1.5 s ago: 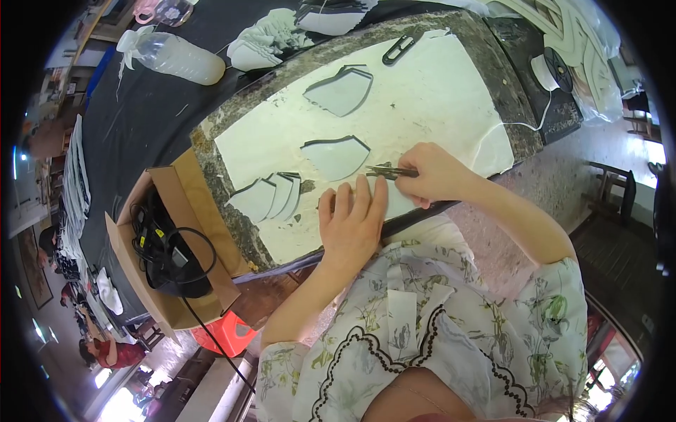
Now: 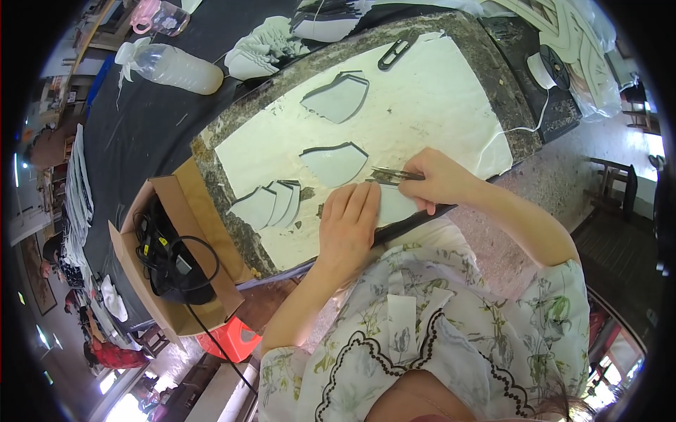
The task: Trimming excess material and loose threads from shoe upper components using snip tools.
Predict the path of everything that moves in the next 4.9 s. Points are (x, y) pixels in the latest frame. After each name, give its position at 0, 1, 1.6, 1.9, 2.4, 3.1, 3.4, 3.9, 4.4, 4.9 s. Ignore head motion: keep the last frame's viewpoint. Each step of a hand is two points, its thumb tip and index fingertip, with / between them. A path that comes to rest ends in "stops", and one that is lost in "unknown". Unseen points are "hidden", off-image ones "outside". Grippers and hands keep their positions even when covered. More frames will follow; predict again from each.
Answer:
black thread snips: (399, 175) (400, 179) (406, 177) (418, 174) (412, 173) (426, 189) (427, 185) (443, 173) (413, 219) (417, 157)
grey shoe upper piece: (389, 204) (392, 206) (398, 207) (403, 202) (403, 203) (398, 200) (400, 198) (301, 200) (243, 206) (243, 206)
grey shoe upper piece: (335, 164) (335, 164) (335, 164) (335, 164) (335, 164) (335, 164) (335, 164) (335, 164) (336, 156) (397, 198)
thin white tape: (489, 141) (492, 142) (493, 142) (495, 140) (496, 140) (492, 146) (493, 145) (520, 153) (491, 177) (499, 153)
left hand: (368, 215)/(376, 187) (369, 221)/(381, 188) (377, 220)/(392, 190) (378, 217)/(400, 188) (388, 215)/(407, 184) (389, 219)/(398, 189) (389, 218)/(398, 187) (306, 230)/(296, 218) (345, 171)/(335, 159) (386, 227)/(381, 212)
right hand: (405, 189)/(416, 197) (408, 193)/(419, 201) (415, 189)/(425, 198) (423, 186)/(436, 195) (425, 177)/(432, 176) (426, 199)/(439, 191) (420, 192)/(436, 187) (451, 175)/(446, 165) (398, 232)/(390, 233) (399, 174)/(405, 178)

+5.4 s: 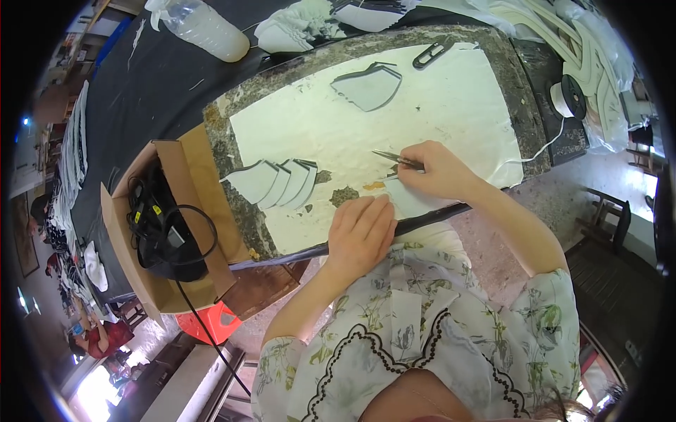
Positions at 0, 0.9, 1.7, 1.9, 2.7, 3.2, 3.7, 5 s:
black thread snips: (401, 159) (418, 167) (421, 174) (423, 172) (422, 175) (429, 172) (432, 171) (445, 185)
grey shoe upper piece: (408, 197) (409, 198) (408, 200) (406, 202) (412, 201) (421, 200) (426, 199) (424, 195)
thin white tape: (512, 161) (514, 159) (514, 157) (527, 164) (520, 172) (520, 170) (517, 170) (499, 178)
left hand: (389, 220)/(392, 204) (389, 210)/(391, 180) (384, 211)/(394, 187) (383, 212)/(390, 192) (382, 210)/(406, 182) (394, 214)/(414, 184) (396, 213)/(423, 183) (399, 209)/(417, 181)
right hand: (403, 171)/(409, 170) (420, 177)/(428, 177) (427, 185)/(434, 185) (422, 188)/(427, 193) (426, 186)/(434, 187) (435, 183)/(442, 185) (437, 179)/(446, 180) (445, 193)/(457, 185)

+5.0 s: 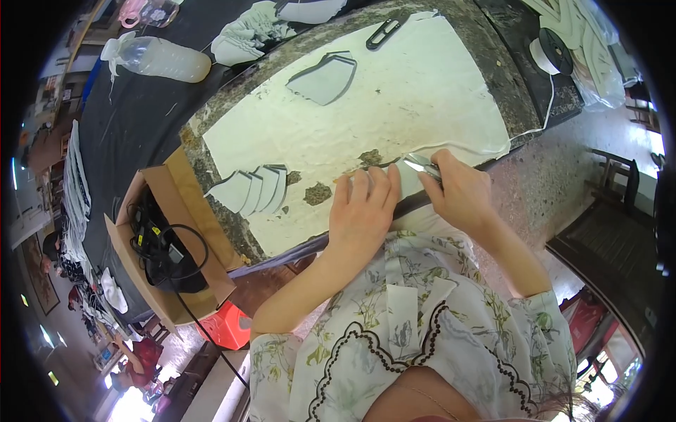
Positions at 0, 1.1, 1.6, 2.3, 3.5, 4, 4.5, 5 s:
black thread snips: (424, 167) (440, 156) (384, 218) (430, 134) (365, 168) (361, 164) (391, 160) (390, 166)
grey shoe upper piece: (401, 180) (390, 193) (235, 197) stops
grey shoe upper piece: (322, 80) (322, 80) (322, 80) (359, 141) (378, 198) (376, 196) (381, 191) (382, 191)
thin white tape: (481, 151) (517, 132) (470, 146) (518, 97) (480, 121) (472, 118) (487, 121) (489, 120)
left hand: (378, 198)/(391, 167) (390, 213)/(393, 186) (276, 163)/(256, 145) (348, 152)/(344, 147) (369, 218)/(364, 199) (365, 211)/(357, 191) (368, 203)/(358, 178) (375, 207)/(370, 181)
right hand: (425, 175)/(438, 165) (443, 160)/(445, 143) (402, 198)/(372, 194) (401, 148)/(398, 140) (361, 180)/(370, 180) (361, 175)/(372, 179) (392, 169)/(402, 173) (397, 174)/(404, 177)

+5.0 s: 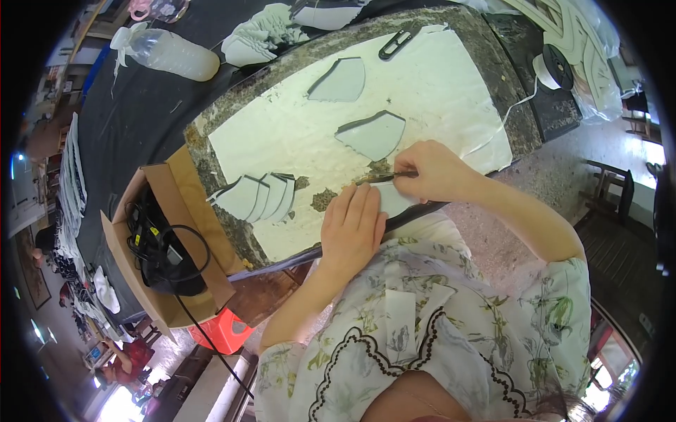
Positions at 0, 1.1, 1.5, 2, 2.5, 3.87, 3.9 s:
black thread snips: (397, 174) (402, 173) (404, 169) (402, 168) (428, 181) (411, 186) (416, 182)
grey shoe upper piece: (389, 198) (395, 199) (401, 193) (408, 194) (406, 192) (253, 203) (254, 205)
thin white tape: (495, 133) (498, 133) (500, 129) (503, 127) (484, 141) (500, 132) (509, 126)
left hand: (381, 214)/(377, 188) (372, 213)/(383, 183) (381, 214)/(391, 181) (383, 210)/(402, 177) (384, 210)/(397, 176) (252, 220)/(247, 203) (256, 218)/(250, 205)
right hand: (403, 182)/(410, 185) (410, 179)/(416, 175) (416, 175)/(423, 170) (414, 173)/(421, 164) (431, 193)/(444, 183) (423, 184)/(412, 172) (418, 181)/(409, 169)

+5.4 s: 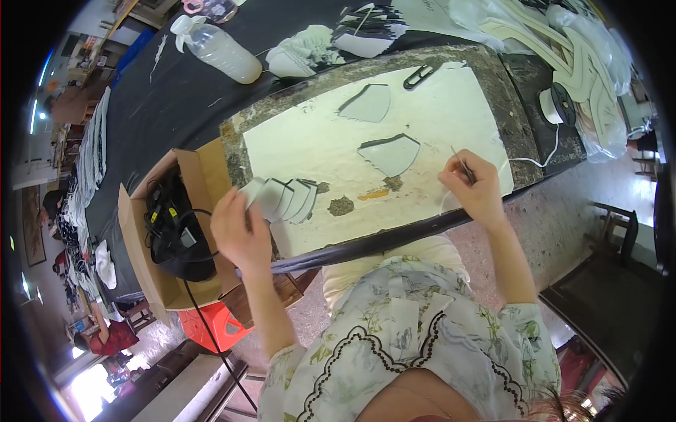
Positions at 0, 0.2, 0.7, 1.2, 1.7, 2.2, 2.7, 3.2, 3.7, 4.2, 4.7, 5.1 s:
black thread snips: (465, 169) (468, 199) (470, 162) (495, 206) (467, 157) (445, 140) (541, 188) (495, 222) (384, 219) (412, 203) (439, 187) (362, 159)
grey shoe upper piece: (391, 155) (391, 155) (401, 155) (377, 111) (391, 160) (395, 207) (402, 202) (384, 191) (384, 191) (384, 191) (398, 189) (389, 199)
grey shoe upper piece: hidden hidden hidden (374, 112) (393, 166) (400, 155) stops
thin white tape: (512, 160) (518, 160) (528, 175) (542, 176) (533, 171) (531, 165) (562, 175) (554, 171) (545, 183) (536, 196) (527, 208) (485, 173)
left hand: (261, 204)/(250, 193) (364, 192)/(352, 171) (388, 154)/(384, 145) (356, 125)/(360, 120) (374, 138)/(372, 142) (373, 207)/(378, 190) (401, 229)/(396, 204) (413, 244)/(406, 265) (389, 243)/(388, 252) (390, 220)/(387, 221) (394, 210)/(386, 210) (404, 233)/(394, 203)
right hand: (437, 181)/(447, 174) (457, 201)/(455, 189) (453, 166)/(450, 160) (500, 208)/(500, 197) (446, 172)/(445, 175) (432, 152)/(418, 149) (543, 188)/(537, 171) (483, 234)/(478, 226) (374, 231)/(383, 226) (400, 195)/(388, 188) (424, 200)/(429, 205) (340, 192)/(340, 194)

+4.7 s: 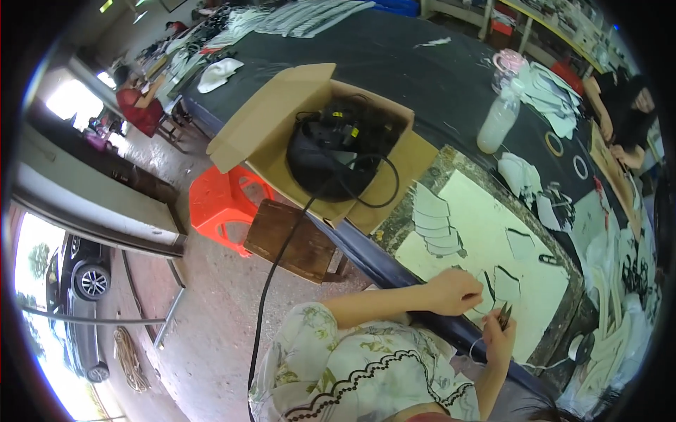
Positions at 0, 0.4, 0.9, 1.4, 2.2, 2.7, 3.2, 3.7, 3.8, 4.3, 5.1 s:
black thread snips: (504, 315) (525, 263) (485, 289) (474, 281) (485, 286) (489, 297) (497, 290) (492, 297) stops
grey shoe upper piece: (483, 294) (469, 294) (471, 308) (468, 304) (470, 301) (468, 305) (469, 303) (469, 304) (469, 305) (471, 308) (477, 313)
thin white tape: (533, 366) (560, 316) (547, 347) stops
left hand: (470, 303)/(466, 298) (454, 321)/(471, 299) (448, 320)/(462, 306) (448, 309)/(462, 296) (459, 305)/(469, 288) (453, 305)/(466, 290) (455, 304)/(465, 289) (458, 302)/(469, 287) (457, 303)/(470, 288) (458, 305)/(476, 293) (453, 312)/(484, 300)
right hand: (489, 314)/(487, 319) (503, 265)/(498, 266) (477, 291)/(477, 294) (471, 290)/(473, 296) (484, 294)/(484, 300) (484, 303)/(484, 311) (489, 298)/(488, 307) (488, 303)/(488, 311) (487, 304)/(488, 313) (487, 306)/(487, 315) (489, 301)/(492, 309)

